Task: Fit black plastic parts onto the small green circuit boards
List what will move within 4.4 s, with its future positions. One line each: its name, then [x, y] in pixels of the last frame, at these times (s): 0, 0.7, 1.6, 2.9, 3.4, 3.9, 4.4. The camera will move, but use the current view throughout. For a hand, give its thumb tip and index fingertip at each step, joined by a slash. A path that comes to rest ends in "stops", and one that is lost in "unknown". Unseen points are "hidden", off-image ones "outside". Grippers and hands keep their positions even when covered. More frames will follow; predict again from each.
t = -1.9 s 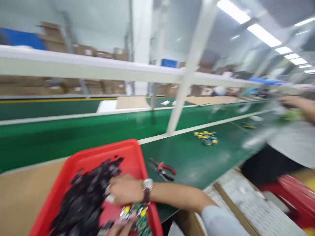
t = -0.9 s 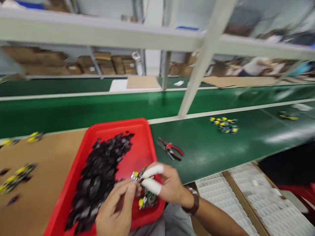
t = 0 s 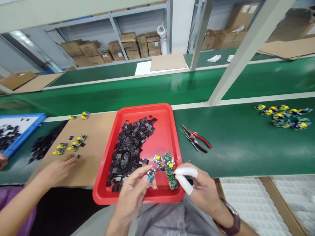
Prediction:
green circuit board with yellow component: [151, 174] [154, 178] [155, 180] [155, 186] [233, 127] [259, 119] [259, 119]
small black plastic part: [174, 174] [158, 175] [158, 177] [158, 182] [234, 125] hidden hidden
left hand: [149, 177]/[152, 167] [156, 185]/[156, 168] [160, 185]/[159, 172] [156, 187]/[157, 179] unknown
right hand: [180, 177]/[176, 174] [162, 178]/[158, 178] [163, 179]/[160, 181] [163, 190]/[154, 179] [230, 123]/[230, 123] [221, 122]/[223, 113] [146, 164]/[145, 165]

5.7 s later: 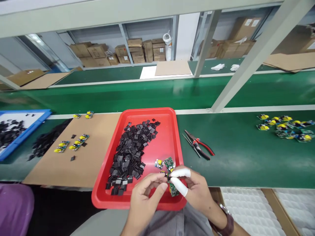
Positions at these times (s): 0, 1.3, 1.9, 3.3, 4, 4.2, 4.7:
green circuit board with yellow component: [159, 164] [158, 182] [160, 186] [165, 187] [164, 189] stops
small black plastic part: [168, 176] [171, 179] [165, 186] [169, 186] [167, 187] stops
left hand: [166, 185]/[166, 177] [155, 181]/[160, 172] [162, 195]/[161, 174] [169, 196]/[169, 177] [165, 194]/[168, 180] [166, 195]/[167, 180] [166, 194]/[168, 182]
right hand: [174, 181]/[171, 179] [178, 185]/[172, 179] [172, 190]/[166, 188] [175, 189]/[171, 192] [171, 188]/[165, 189] [171, 189]/[166, 185] [174, 193]/[168, 196]

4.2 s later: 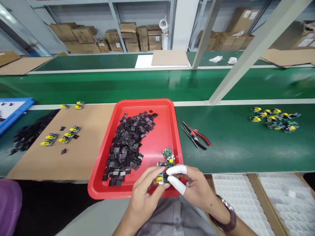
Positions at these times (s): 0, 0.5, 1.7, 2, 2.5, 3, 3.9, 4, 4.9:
small black plastic part: [166, 177] [165, 176] [165, 176] [165, 175] [164, 176] [162, 174] [167, 173] [167, 176] [158, 175]
left hand: [165, 184]/[166, 169] [165, 182]/[167, 171] [164, 183]/[163, 170] [164, 181]/[165, 169] [164, 183]/[165, 171] [162, 182]/[162, 172] [165, 182]/[165, 170] [166, 183]/[166, 171] [159, 181]/[157, 169]
right hand: [170, 178]/[166, 174] [173, 181]/[166, 184] [169, 177]/[161, 173] [169, 175]/[162, 173] [168, 175]/[165, 176] [167, 176]/[161, 174] [169, 177]/[167, 169] [170, 176]/[169, 174] [165, 188]/[158, 174]

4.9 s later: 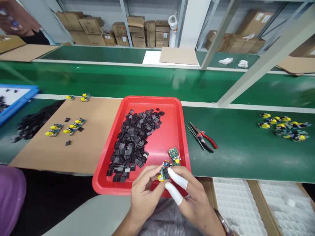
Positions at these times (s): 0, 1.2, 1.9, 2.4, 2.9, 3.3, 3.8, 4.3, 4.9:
green circuit board with yellow component: [163, 174] [165, 175] [178, 159] hidden hidden hidden hidden hidden hidden
small black plastic part: [166, 174] [167, 173] [180, 158] hidden hidden hidden hidden hidden hidden
small black plastic part: hidden hidden hidden hidden hidden hidden hidden [151, 131] [166, 164]
right hand: [172, 188]/[168, 173] [172, 185]/[166, 174] [189, 163]/[188, 155] [251, 116]/[258, 110] [212, 130]/[209, 121] [153, 139]/[152, 137] [152, 138]/[148, 134] [152, 132]/[151, 134] [171, 171]/[168, 162]

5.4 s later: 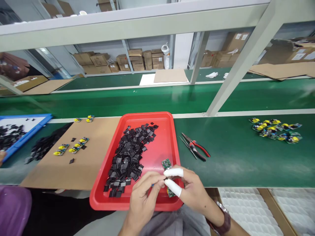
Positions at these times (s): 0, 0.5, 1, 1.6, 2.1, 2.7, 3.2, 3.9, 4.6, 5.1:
green circuit board with yellow component: [155, 178] [154, 179] [158, 178] [160, 182] [160, 183] [160, 183] [158, 178] [156, 183] [152, 183] [153, 181]
small black plastic part: [164, 179] [178, 179] [165, 176] [164, 180] [163, 182] [162, 181] [160, 177] [160, 179] [156, 180] [156, 177]
left hand: [161, 180]/[166, 178] [156, 183]/[160, 176] [160, 187]/[160, 171] [164, 193]/[162, 173] [164, 193]/[163, 174] [165, 192]/[164, 175] [161, 187]/[158, 171] [157, 190]/[158, 177] [157, 188]/[156, 176] unknown
right hand: [168, 180]/[164, 176] [182, 182]/[179, 178] [169, 178]/[166, 177] [170, 186]/[163, 183] [168, 186]/[163, 187] [165, 187]/[160, 185] [166, 184]/[161, 174] [163, 189]/[162, 177] [158, 195]/[159, 182] unknown

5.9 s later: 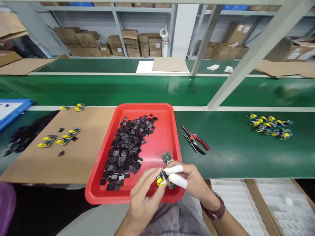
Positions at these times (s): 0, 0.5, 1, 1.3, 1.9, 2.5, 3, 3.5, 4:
green circuit board with yellow component: [161, 179] [156, 183] [158, 179] [162, 184] [170, 193] [165, 191] [164, 185] stops
small black plastic part: [164, 175] [171, 177] [166, 177] [167, 179] [173, 183] [169, 187] [167, 181] stops
left hand: [162, 182]/[163, 171] [159, 190]/[159, 175] [158, 186]/[160, 172] [161, 189]/[166, 174] [164, 198]/[171, 185] [164, 193]/[166, 184] [163, 189]/[166, 183] [164, 189]/[165, 179] [165, 190]/[168, 180]
right hand: [168, 180]/[165, 174] [173, 176]/[174, 176] [168, 183]/[170, 177] [168, 182]/[172, 175] [173, 183]/[175, 178] [171, 189]/[174, 183] [170, 188]/[172, 188] [168, 186]/[171, 186] [167, 186]/[167, 186]

